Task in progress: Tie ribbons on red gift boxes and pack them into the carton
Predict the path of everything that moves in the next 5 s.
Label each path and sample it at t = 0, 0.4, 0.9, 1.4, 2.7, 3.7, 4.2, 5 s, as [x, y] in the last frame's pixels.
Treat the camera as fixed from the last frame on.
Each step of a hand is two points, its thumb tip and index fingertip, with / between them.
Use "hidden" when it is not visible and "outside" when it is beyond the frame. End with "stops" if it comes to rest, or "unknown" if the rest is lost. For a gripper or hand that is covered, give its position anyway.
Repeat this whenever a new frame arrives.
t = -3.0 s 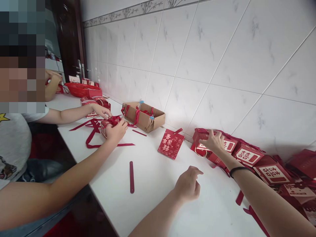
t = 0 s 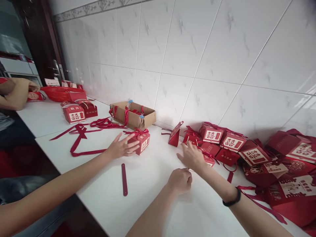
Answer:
red gift box with wide satin bow: [207, 159] [229, 184] hidden hidden hidden hidden hidden hidden
left hand: [187, 170]/[187, 172] [179, 173]/[186, 178] [221, 177]/[223, 179] [267, 205]/[257, 204] [299, 236]/[261, 202] outside/[265, 198] outside/[250, 193] [270, 218]/[240, 187]
right hand: [178, 153]/[182, 145] [200, 170]/[207, 156] outside/[293, 218] outside outside outside/[276, 222] outside/[270, 215] outside

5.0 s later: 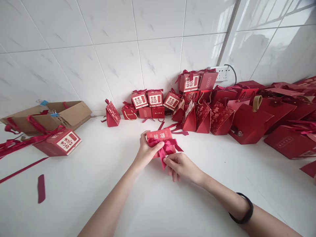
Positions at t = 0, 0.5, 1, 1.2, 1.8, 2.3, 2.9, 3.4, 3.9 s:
red gift box with wide satin bow: [161, 143] [161, 143] [161, 144] [161, 143] [162, 143] [168, 143] [167, 143] [167, 144] [167, 146]
left hand: [162, 142]/[151, 133] [164, 143]/[151, 134] [164, 144]/[152, 134] [164, 144]/[151, 134] [166, 145]/[154, 134] [161, 142]/[157, 144] [154, 143]/[160, 137] [154, 140]/[154, 147] [153, 139]/[152, 145]
right hand: [163, 158]/[169, 171] [163, 163]/[169, 173] [162, 167]/[166, 177] [162, 167]/[167, 177] [173, 143]/[179, 149] [179, 136]/[184, 142] stops

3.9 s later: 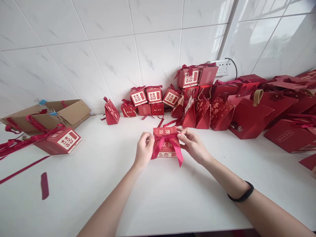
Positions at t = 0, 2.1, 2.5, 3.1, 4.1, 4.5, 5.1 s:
red gift box with wide satin bow: [166, 142] [172, 156] [190, 173] [225, 197] hidden hidden hidden
right hand: [179, 133]/[182, 140] [197, 148]/[172, 150] [204, 211]/[221, 149] unknown

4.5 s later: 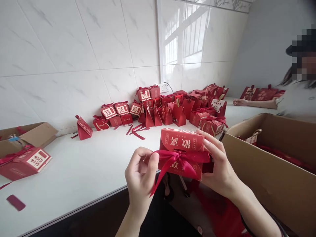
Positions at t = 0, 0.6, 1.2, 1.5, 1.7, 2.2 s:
red gift box with wide satin bow: [181, 154] [200, 151] [212, 150] [215, 147] [215, 145] [213, 137]
left hand: [156, 152]/[156, 160] [209, 173]/[216, 172] [224, 171]/[226, 172] [227, 168]/[229, 169] [224, 163]/[225, 164] [207, 142]/[208, 144]
right hand: [189, 163]/[205, 139] [207, 163]/[227, 139] [216, 162]/[242, 139] [219, 160]/[243, 137] [218, 160]/[243, 135] [217, 153]/[237, 129]

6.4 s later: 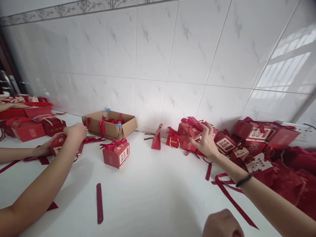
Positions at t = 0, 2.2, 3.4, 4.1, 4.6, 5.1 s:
red gift box with bow and cord: [192, 132] [217, 206] [217, 206] [218, 208] [216, 204] [214, 201]
right hand: [189, 138]/[198, 124] [232, 194]/[229, 206] [234, 193]/[247, 211] [242, 219]/[225, 177] [230, 218]/[221, 179] [226, 219]/[222, 180]

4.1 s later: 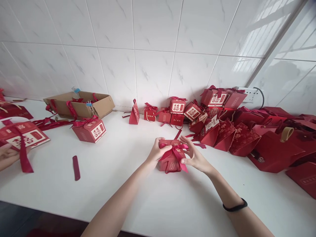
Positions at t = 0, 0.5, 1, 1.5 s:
left hand: [172, 145]/[165, 140] [162, 137]/[164, 138] [172, 152]/[164, 135] [164, 159]/[167, 136]
right hand: [182, 159]/[180, 136] [178, 161]/[179, 138] stops

